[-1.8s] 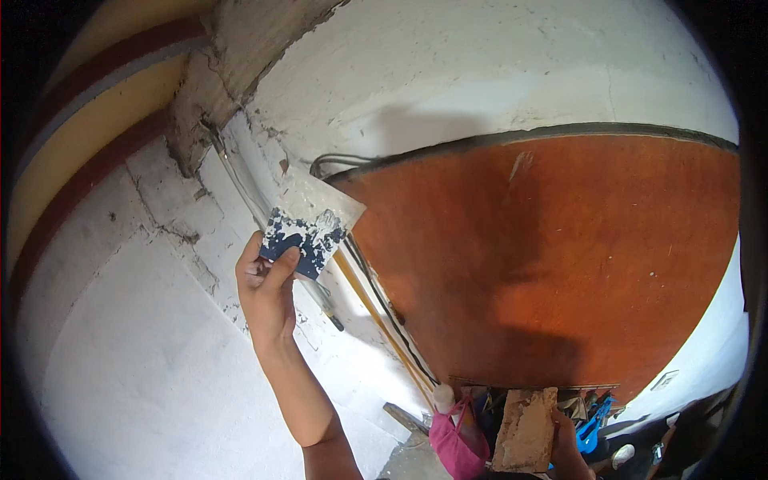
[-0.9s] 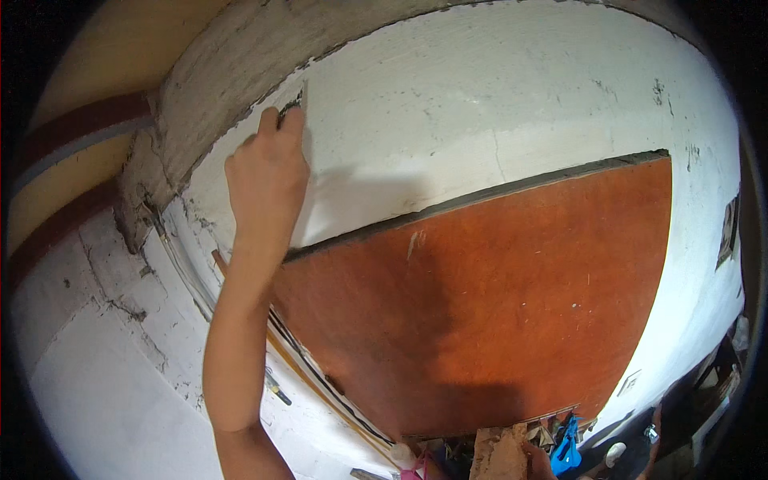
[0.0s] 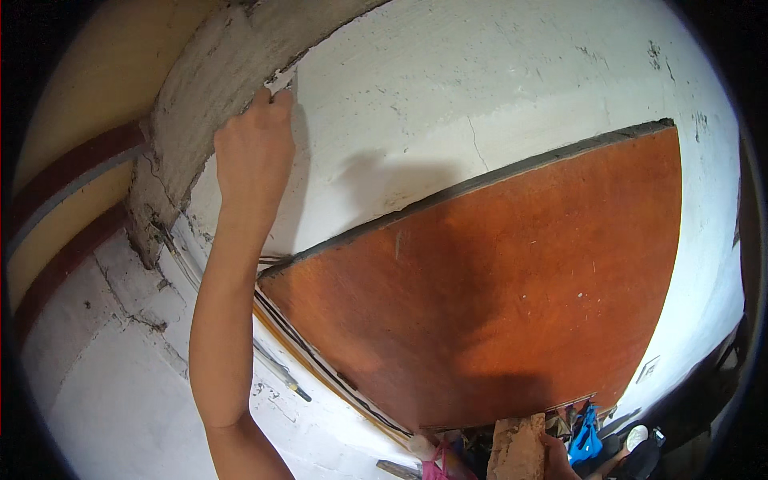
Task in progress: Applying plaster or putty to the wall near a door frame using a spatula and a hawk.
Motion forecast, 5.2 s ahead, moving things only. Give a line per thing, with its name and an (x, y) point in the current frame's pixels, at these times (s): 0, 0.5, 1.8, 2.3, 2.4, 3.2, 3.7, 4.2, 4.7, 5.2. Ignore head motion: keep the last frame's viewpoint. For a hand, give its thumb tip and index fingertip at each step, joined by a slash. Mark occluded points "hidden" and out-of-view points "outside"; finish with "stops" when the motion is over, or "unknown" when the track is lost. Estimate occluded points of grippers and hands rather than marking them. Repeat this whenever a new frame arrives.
dark blue putty scraper: (278, 86) (260, 89) (508, 368) (463, 369) (447, 389) (327, 411) (288, 380) (378, 417) (279, 389) (211, 251)
left hand: (275, 118)/(274, 113) (250, 131)/(255, 121) (427, 423)/(426, 413) (451, 419)/(446, 414) (444, 423)/(437, 419) (330, 424)/(327, 423) (294, 396)/(291, 398) (378, 429)/(374, 429) (284, 406)/(283, 403) (217, 273)/(217, 267)
right hand: (541, 435)/(527, 433) (543, 432)/(529, 432) (524, 440)/(506, 446) (529, 436)/(509, 441) (537, 432)/(519, 436) (528, 425)/(511, 428) (536, 422)/(520, 422) (536, 420)/(516, 421) (523, 421)/(512, 422) (523, 420)/(511, 422)

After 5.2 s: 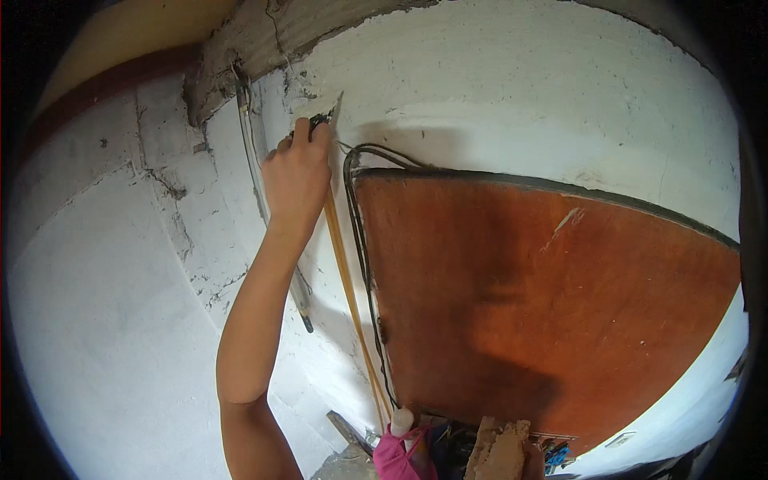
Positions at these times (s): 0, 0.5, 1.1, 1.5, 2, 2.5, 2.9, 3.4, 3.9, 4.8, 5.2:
dark blue putty scraper: (318, 116) (319, 120) (413, 386) (462, 432) (459, 432) (469, 432) (469, 435) (466, 445) (459, 449) (419, 448) outside
putty-covered hawk board: (499, 454) (493, 457) (494, 464) (493, 466) (491, 457) (502, 457) (499, 457) (496, 453) (503, 459) (485, 472) (484, 476)
left hand: (311, 146)/(315, 139) (307, 148)/(310, 146) (406, 400)/(405, 389) (452, 438)/(451, 421) (442, 436)/(447, 425) (458, 435)/(461, 418) (457, 440)/(462, 422) (448, 451)/(454, 436) (440, 449)/(445, 432) (403, 461)/(401, 444) outside/(408, 462)
right hand: (525, 435)/(510, 433) (524, 440)/(509, 436) (525, 449)/(508, 444) (523, 448)/(505, 445) (516, 444)/(501, 447) (539, 447)/(521, 446) (518, 446)/(502, 447) (523, 444)/(508, 445) (530, 450)/(516, 448) (517, 458)/(504, 454) (519, 455)/(499, 455)

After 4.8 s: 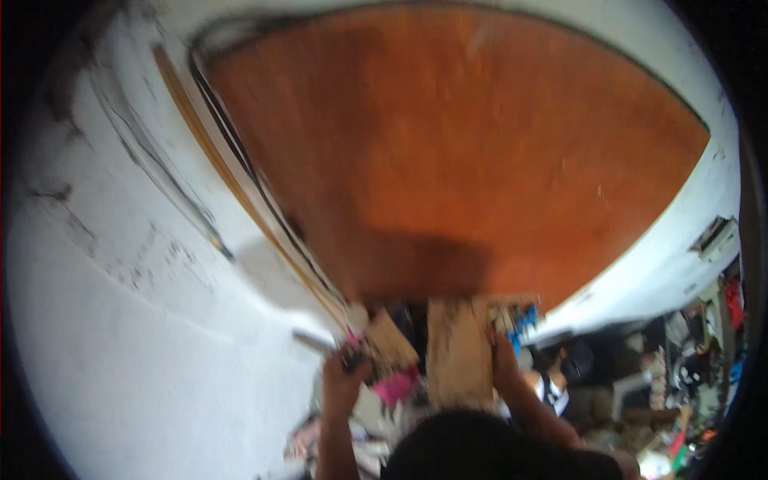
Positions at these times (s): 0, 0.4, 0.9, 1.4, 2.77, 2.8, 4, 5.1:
dark blue putty scraper: (379, 347) (399, 383) (411, 392) (414, 392) (414, 386) (418, 387) (424, 397) (286, 40)
left hand: (368, 366)/(360, 348) (386, 391)/(373, 367) (405, 393)/(390, 368) (400, 392)/(391, 369) (404, 385)/(393, 359) (404, 385)/(392, 359) (409, 393)/(415, 369) (259, 74)/(247, 96)

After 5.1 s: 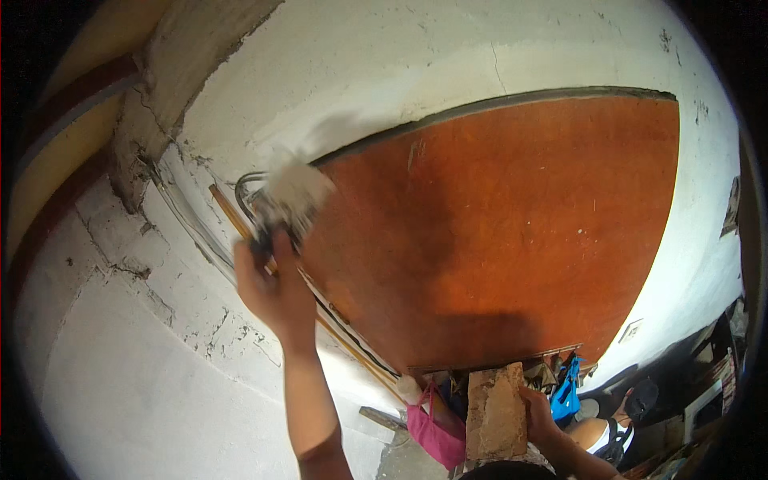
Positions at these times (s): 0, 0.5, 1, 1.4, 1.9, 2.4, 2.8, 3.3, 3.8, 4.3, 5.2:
dark blue putty scraper: (288, 208) (299, 67) (302, 70) (292, 53) (281, 53) (270, 63) (295, 77) (318, 89) (339, 104) (333, 101) (282, 62)
putty-covered hawk board: (497, 414) (504, 411) (503, 412) (501, 414) (505, 413) (504, 415) (506, 416) (507, 418) (509, 419) stops
left hand: (278, 231)/(276, 244) (298, 102)/(308, 90) (309, 96)/(311, 88) (294, 85)/(296, 78) (285, 85)/(285, 76) (272, 98)/(273, 89) (293, 111)/(297, 106) (321, 124)/(325, 117) (350, 133)/(352, 130) (343, 136)/(346, 130) (275, 90)/(286, 67)
right hand: (521, 389)/(506, 391) (533, 387)/(518, 388) (529, 389)/(515, 390) (529, 390)/(513, 390) (530, 389)/(518, 389) (529, 392)/(515, 392) (532, 394)/(517, 393) (535, 396)/(521, 395) (537, 396)/(522, 395) (540, 398)/(524, 395) (542, 400)/(525, 400)

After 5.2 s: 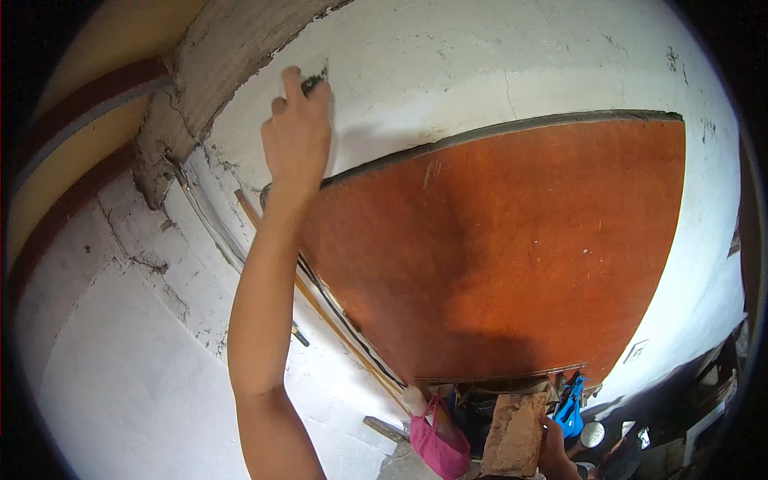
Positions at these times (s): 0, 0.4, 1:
dark blue putty scraper: (310, 82) (310, 67) (342, 98)
left hand: (302, 108)/(314, 86) (309, 89)/(314, 79) (343, 123)/(347, 118)

